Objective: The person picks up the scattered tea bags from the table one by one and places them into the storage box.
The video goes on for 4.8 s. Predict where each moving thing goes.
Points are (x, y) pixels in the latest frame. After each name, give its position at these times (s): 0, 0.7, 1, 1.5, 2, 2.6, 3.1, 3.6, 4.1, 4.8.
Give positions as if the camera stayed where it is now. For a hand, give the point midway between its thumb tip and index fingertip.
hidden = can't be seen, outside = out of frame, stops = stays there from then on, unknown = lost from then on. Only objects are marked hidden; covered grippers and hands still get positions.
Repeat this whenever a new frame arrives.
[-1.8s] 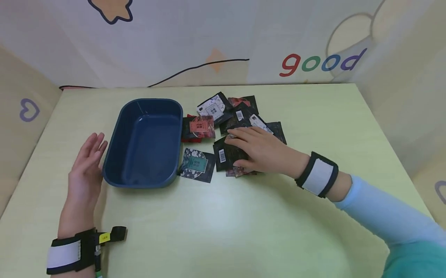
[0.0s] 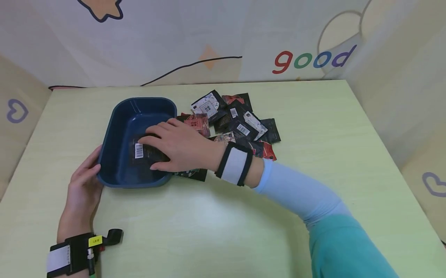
black tea bag with barcode: (148, 151) (147, 167) (141, 168) stops
pink and black tea bag: (196, 124) (196, 124) (196, 124) (186, 126) (188, 127) (191, 115) (177, 114) (139, 159) (146, 171) (153, 166)
right hand: (156, 154) (145, 155) (154, 133) (190, 118) (198, 131) (204, 119) (188, 117) (153, 157) (152, 163) (200, 126)

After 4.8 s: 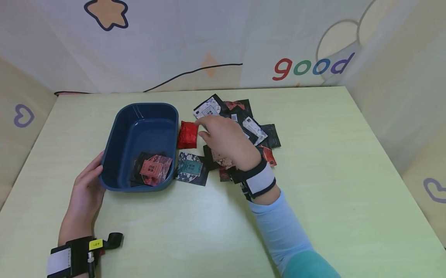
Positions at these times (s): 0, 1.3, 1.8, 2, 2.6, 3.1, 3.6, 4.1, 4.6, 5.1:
black and red tea bag: (249, 137) (237, 139) (231, 131) (226, 127) (174, 127) (146, 161) (139, 179) stops
right hand: (201, 130) (242, 136) (240, 123) (233, 116) (189, 123) (159, 154) (152, 163) (175, 141) (217, 128) (238, 130)

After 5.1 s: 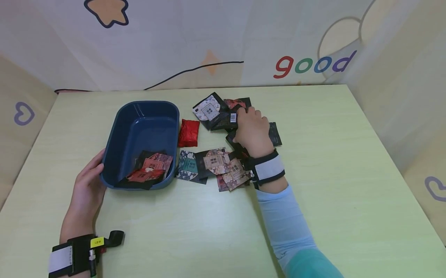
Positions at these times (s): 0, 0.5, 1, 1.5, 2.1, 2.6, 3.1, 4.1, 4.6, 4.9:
white and black tea bag: (246, 135) (242, 136) (242, 124) (237, 116) (193, 123) (149, 150) (139, 163) (144, 145) stops
teal and black tea bag: (231, 140) (231, 140) (231, 140) (231, 140) (231, 140) (231, 140) (231, 140) (231, 140) (242, 141) (241, 140)
right hand: (239, 129) (244, 127) (245, 120) (239, 115) (200, 126) (168, 151) (160, 161) (224, 128) (247, 129) (249, 132)

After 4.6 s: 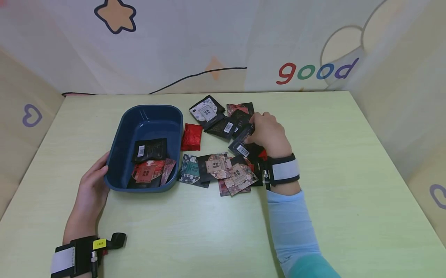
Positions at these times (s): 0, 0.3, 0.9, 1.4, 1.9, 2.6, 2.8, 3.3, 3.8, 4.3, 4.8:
teal and black tea bag: (244, 145) (243, 144) (241, 140) (215, 123) (184, 130) (153, 161) (150, 167) (151, 171) stops
right hand: (250, 133) (251, 136) (245, 130) (225, 127) (199, 132) (163, 160) (159, 164) (172, 145) (206, 125) (202, 142) (196, 143)

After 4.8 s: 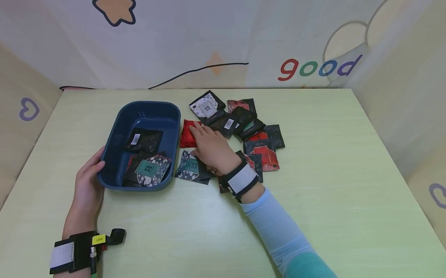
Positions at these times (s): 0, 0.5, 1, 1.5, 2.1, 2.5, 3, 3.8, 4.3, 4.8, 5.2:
bright red tea packet: (189, 134) (192, 139) (197, 142) (199, 143) (201, 130) (164, 147) (155, 166) (160, 165) stops
right hand: (196, 140) (197, 142) (198, 143) (202, 143) (205, 130) (168, 149) (160, 167) (176, 145) (211, 130) (224, 127) (227, 131)

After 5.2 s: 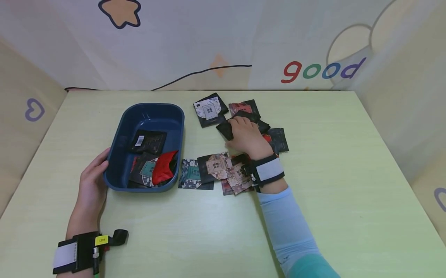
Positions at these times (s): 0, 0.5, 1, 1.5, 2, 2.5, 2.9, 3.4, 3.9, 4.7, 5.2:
black tea bag with barcode: (229, 128) (227, 129) (221, 119) (194, 127) (157, 155) (142, 171) (138, 162) stops
right hand: (230, 133) (233, 129) (225, 122) (200, 126) (164, 158) (155, 172) (173, 148) (201, 131) (233, 126) (246, 131) (243, 124)

